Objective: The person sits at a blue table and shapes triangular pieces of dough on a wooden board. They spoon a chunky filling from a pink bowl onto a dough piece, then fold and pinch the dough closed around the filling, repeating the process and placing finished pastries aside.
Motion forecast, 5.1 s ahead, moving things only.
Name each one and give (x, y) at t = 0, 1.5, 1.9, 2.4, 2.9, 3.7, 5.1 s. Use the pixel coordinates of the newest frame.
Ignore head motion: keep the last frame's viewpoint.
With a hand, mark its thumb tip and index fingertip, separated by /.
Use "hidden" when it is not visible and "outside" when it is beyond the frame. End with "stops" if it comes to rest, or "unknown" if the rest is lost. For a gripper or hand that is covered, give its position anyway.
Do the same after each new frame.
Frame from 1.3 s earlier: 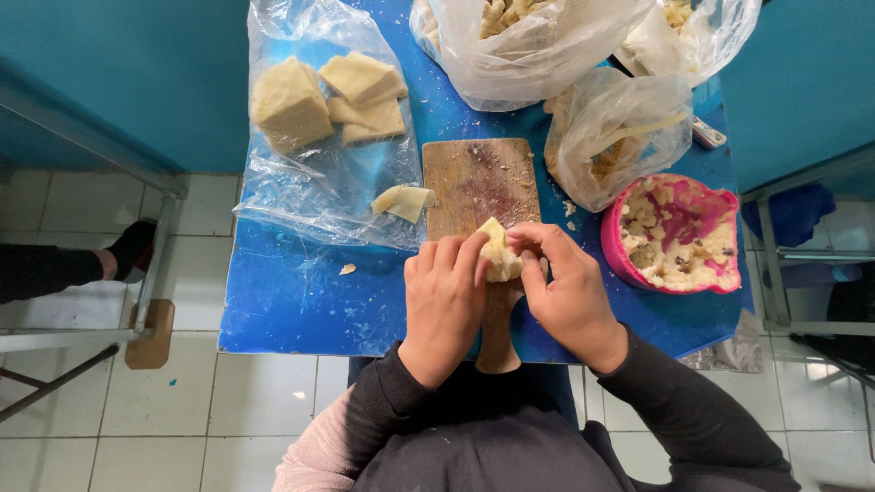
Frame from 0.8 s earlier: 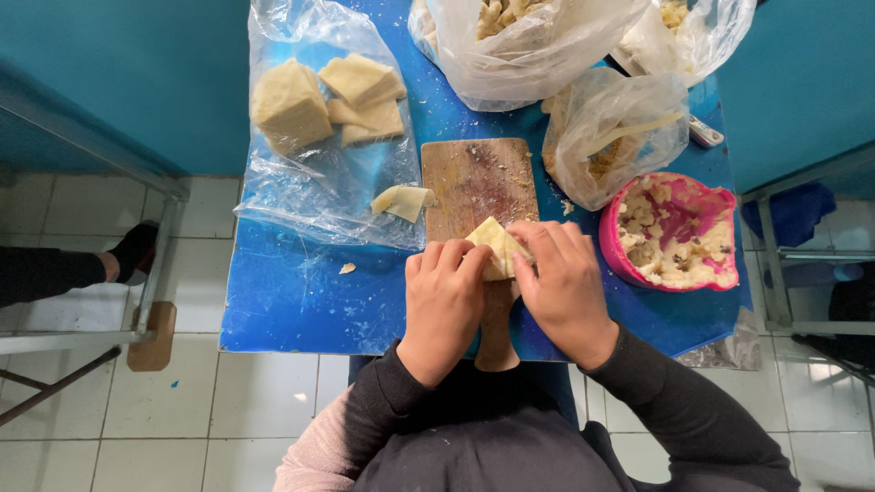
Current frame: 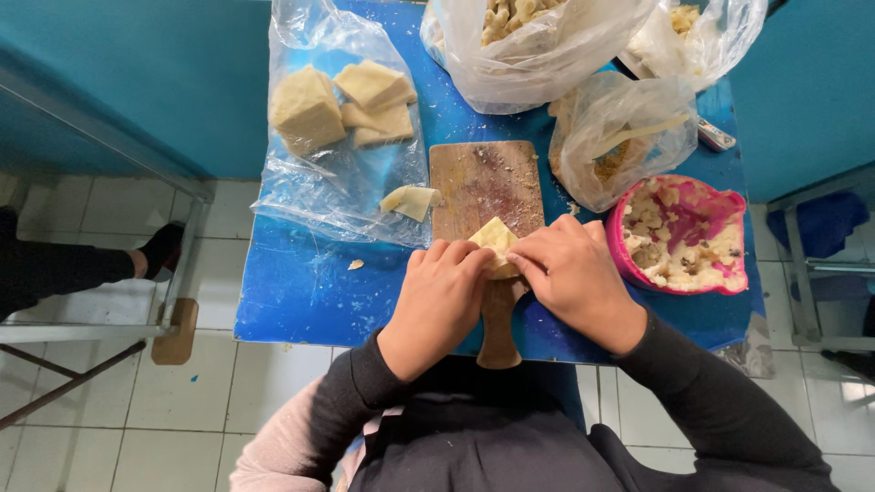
triangular dough wrapper: (496, 243) (502, 263) (502, 262) (503, 256) (504, 254) (500, 247) (484, 221)
left hand: (483, 274)/(492, 255) (486, 295)/(489, 282) (500, 282)/(489, 276) (488, 271)/(496, 267) (477, 270)/(490, 265) (476, 268)/(493, 247) (486, 226)/(485, 218)
right hand: (512, 260)/(513, 256) (517, 287)/(509, 275) (511, 279)/(512, 275) (518, 277)/(510, 266) (516, 269)/(513, 262) (509, 264)/(504, 248) (510, 237)/(497, 213)

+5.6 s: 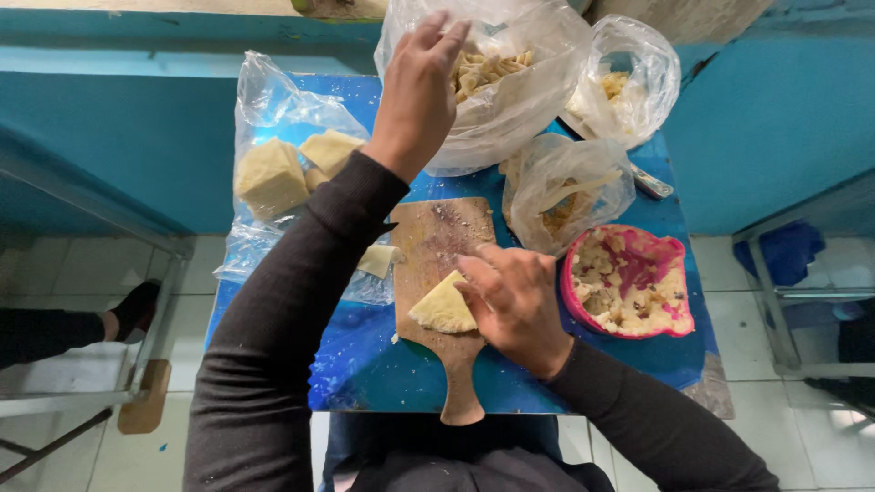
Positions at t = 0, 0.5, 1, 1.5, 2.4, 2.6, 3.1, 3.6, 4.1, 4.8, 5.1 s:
left hand: (448, 47)/outside (440, 290)/(450, 253) (448, 338)/(433, 298) (454, 340)/(434, 297) (467, 347)/(452, 303) (471, 347)/(458, 305) (480, 346)/(465, 306) (478, 347)/(465, 308) (477, 346)/(463, 307) stops
right hand: (459, 289)/(464, 263) (452, 331)/(437, 314) (675, 271)/(638, 248) (674, 265)/(643, 253) (685, 263)/(646, 261) (624, 299)/(575, 288) (534, 290)/(490, 265) (527, 285)/(485, 263) (538, 318)/(489, 303) (554, 330)/(499, 311) (542, 308)/(498, 277)

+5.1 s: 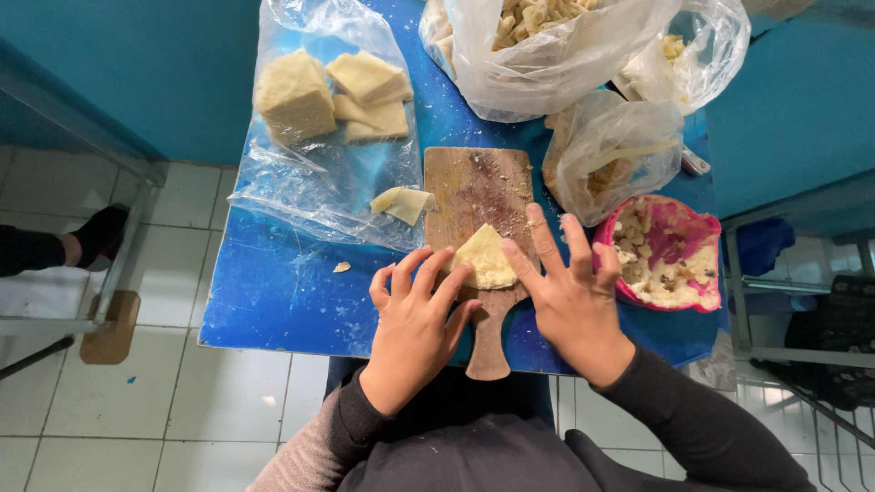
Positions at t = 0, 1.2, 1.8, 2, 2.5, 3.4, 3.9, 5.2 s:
cream plastic spoon: (629, 150) (628, 180) (639, 187) (581, 223) (518, 267) (617, 181) (624, 203) (631, 171)
left hand: (473, 302)/(465, 265) (473, 304)/(470, 264) (465, 295)/(462, 265) (459, 273)/(451, 254) (459, 269)/(461, 261) (476, 263)/(480, 243) (479, 269)/(478, 248) (484, 270)/(492, 240)
right hand: (545, 274)/(505, 239) (644, 183)/(641, 178) (663, 188)/(666, 187) (602, 220)/(603, 214) (549, 287)/(530, 259) (624, 172)/(630, 169) (652, 200)/(652, 200) (629, 185)/(634, 179)

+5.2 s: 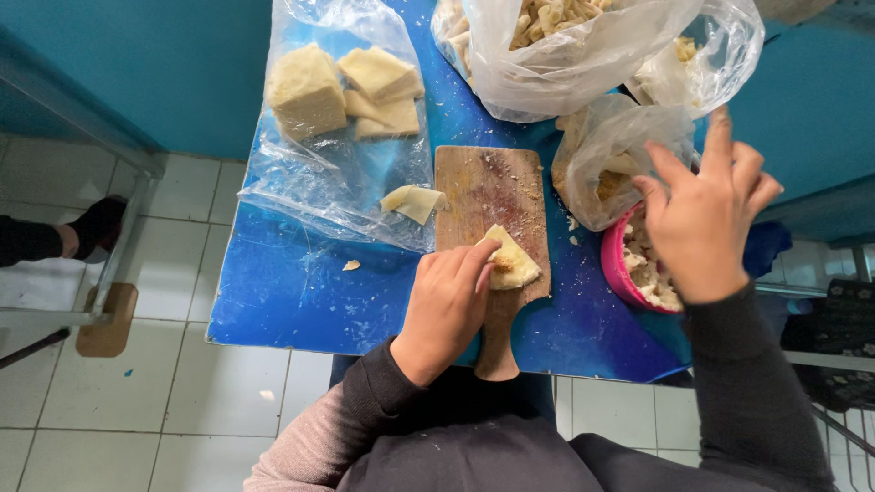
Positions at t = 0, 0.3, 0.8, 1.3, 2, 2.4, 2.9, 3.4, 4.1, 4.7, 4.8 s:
triangular dough wrapper: (507, 260) (502, 259) (500, 253) (496, 246) (496, 249) (498, 250) (499, 255) (496, 249) stops
left hand: (488, 269)/(497, 240) (486, 279)/(501, 239) (492, 270)/(500, 235) (488, 279)/(494, 261) (478, 266)/(482, 259) (479, 263)/(479, 255) (472, 279)/(485, 267) (466, 282)/(480, 275) (472, 277)/(479, 271) (481, 268)/(478, 262) (478, 268)/(478, 259)
right hand: (634, 186)/(639, 180) (526, 274)/(536, 261) (522, 268)/(523, 260) (512, 266)/(510, 255) (510, 278)/(509, 265) (505, 264)/(510, 255) (510, 280)/(504, 274) (506, 291)/(501, 271) (501, 287)/(501, 272) (497, 282)/(492, 265) (501, 280)/(494, 266)

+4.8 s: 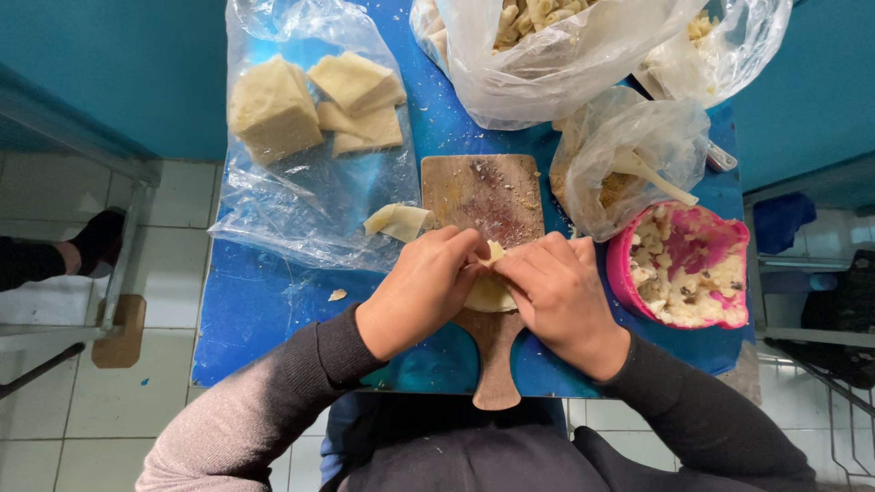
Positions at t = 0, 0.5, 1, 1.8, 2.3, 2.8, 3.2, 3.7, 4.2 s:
triangular dough wrapper: (492, 256) (494, 255) (493, 256) (494, 254) (486, 249) (506, 243) (512, 245) (589, 17) hidden
left hand: (479, 270)/(479, 260) (484, 278)/(482, 274) (485, 273)/(480, 265) (479, 269)/(484, 259) (480, 267)/(488, 230) (490, 254)/(495, 227) (497, 253)/(500, 236) (504, 262)/(494, 225) (466, 292)/(458, 277)
right hand: (504, 281)/(495, 267) (504, 273)/(507, 269) (502, 280)/(501, 270) (504, 271)/(500, 261) (525, 274)/(500, 247) (529, 238)/(521, 226) (520, 261)/(517, 225) (620, 82)/(624, 20) (719, 245)/(678, 230)

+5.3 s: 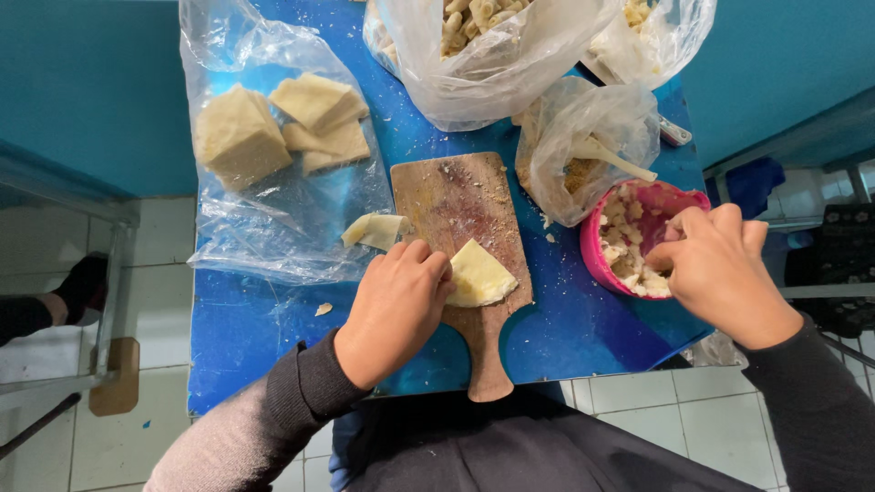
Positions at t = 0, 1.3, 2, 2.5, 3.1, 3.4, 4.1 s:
right hand: (676, 269)/(655, 273) (690, 236)/(676, 227) (572, 273)/(521, 249) (526, 261)/(478, 233) (523, 260)/(484, 225) (535, 260)/(491, 223) (531, 252)/(488, 214)

